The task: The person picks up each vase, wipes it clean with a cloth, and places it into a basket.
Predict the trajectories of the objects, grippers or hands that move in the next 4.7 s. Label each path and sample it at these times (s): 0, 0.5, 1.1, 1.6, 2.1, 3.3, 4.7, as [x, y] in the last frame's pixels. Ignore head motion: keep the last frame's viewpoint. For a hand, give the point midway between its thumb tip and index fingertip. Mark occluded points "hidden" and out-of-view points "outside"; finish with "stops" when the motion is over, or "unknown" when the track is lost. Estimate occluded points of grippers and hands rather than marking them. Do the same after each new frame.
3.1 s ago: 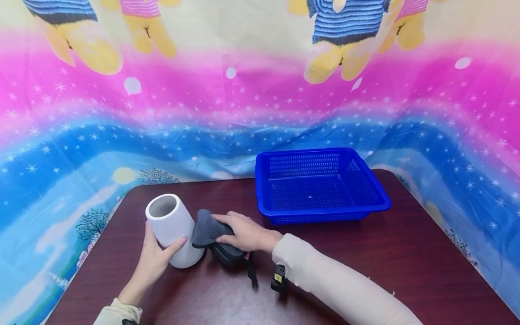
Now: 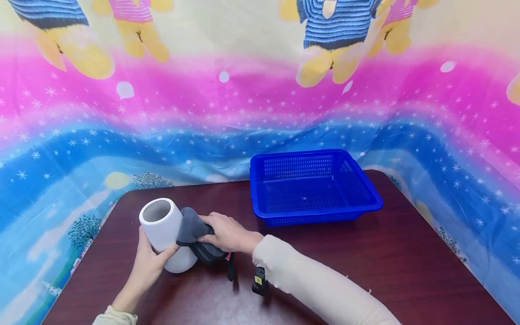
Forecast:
dark gray cloth: [198, 236] [199, 237] [206, 249] [208, 252] [208, 253] [210, 253] [213, 233]
right hand: [196, 231] [198, 234] [206, 245] [208, 249] [209, 253] [212, 248] [213, 227]

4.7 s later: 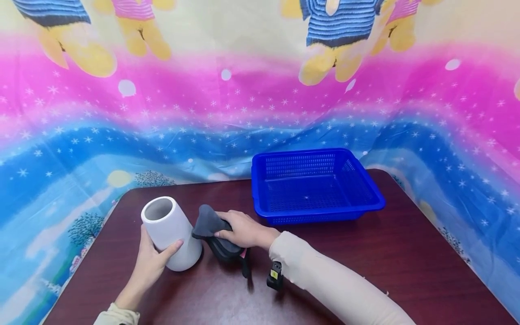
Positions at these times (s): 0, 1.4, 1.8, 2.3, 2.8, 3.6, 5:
dark gray cloth: [214, 232] [192, 220] [191, 220] [192, 220] [193, 224] [195, 228] [201, 238]
right hand: [214, 226] [191, 213] [189, 215] [189, 219] [192, 223] [196, 228] [203, 238]

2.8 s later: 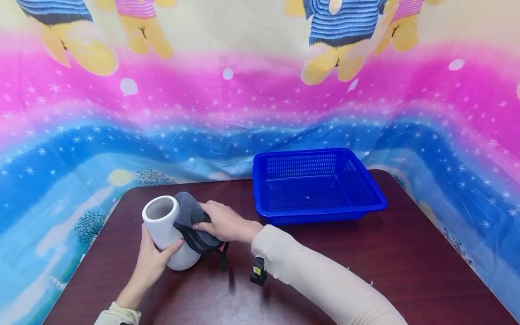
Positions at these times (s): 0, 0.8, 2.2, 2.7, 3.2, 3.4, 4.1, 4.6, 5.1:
dark gray cloth: [194, 223] [196, 227] [202, 238] [209, 245] [210, 248] [210, 249] [211, 249] [215, 246] [216, 237]
right hand: [193, 222] [197, 228] [204, 237] [210, 244] [212, 247] [212, 248] [211, 246] [214, 241] [214, 229]

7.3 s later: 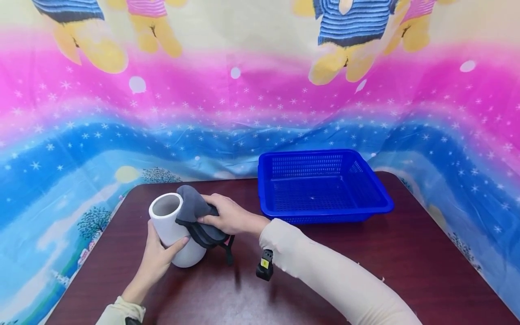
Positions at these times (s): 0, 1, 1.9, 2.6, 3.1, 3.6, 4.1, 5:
dark gray cloth: [197, 216] [199, 220] [203, 227] [206, 231] [208, 235] [213, 241] [214, 243] [215, 245]
right hand: [196, 214] [198, 220] [204, 228] [206, 232] [209, 236] [214, 241] [215, 245] [216, 248]

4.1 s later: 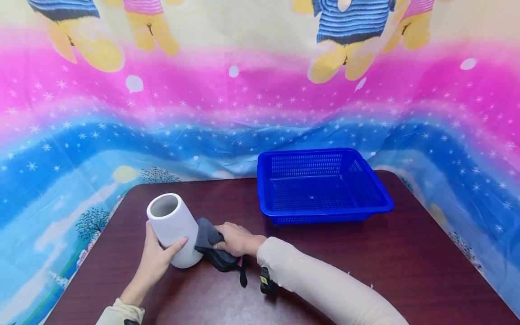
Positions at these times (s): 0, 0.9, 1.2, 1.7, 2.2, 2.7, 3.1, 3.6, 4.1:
dark gray cloth: [213, 244] [213, 246] [214, 246] [215, 246] [217, 242] [215, 234] [212, 224] [204, 218] [198, 216]
right hand: [214, 245] [215, 248] [215, 247] [214, 243] [216, 236] [215, 229] [211, 222] [204, 213] [196, 209]

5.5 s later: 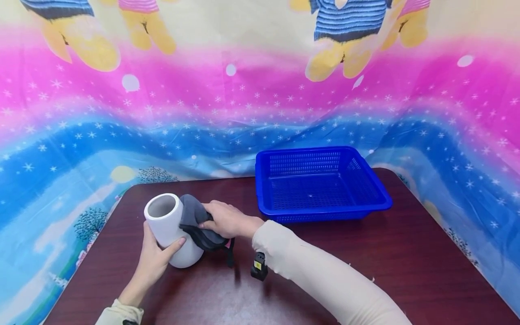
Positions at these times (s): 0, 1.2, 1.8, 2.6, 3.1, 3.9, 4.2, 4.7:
dark gray cloth: [198, 223] [202, 232] [203, 233] [209, 240] [210, 243] [212, 245] stops
right hand: [199, 223] [204, 231] [206, 234] [211, 241] [213, 244] [214, 247] stops

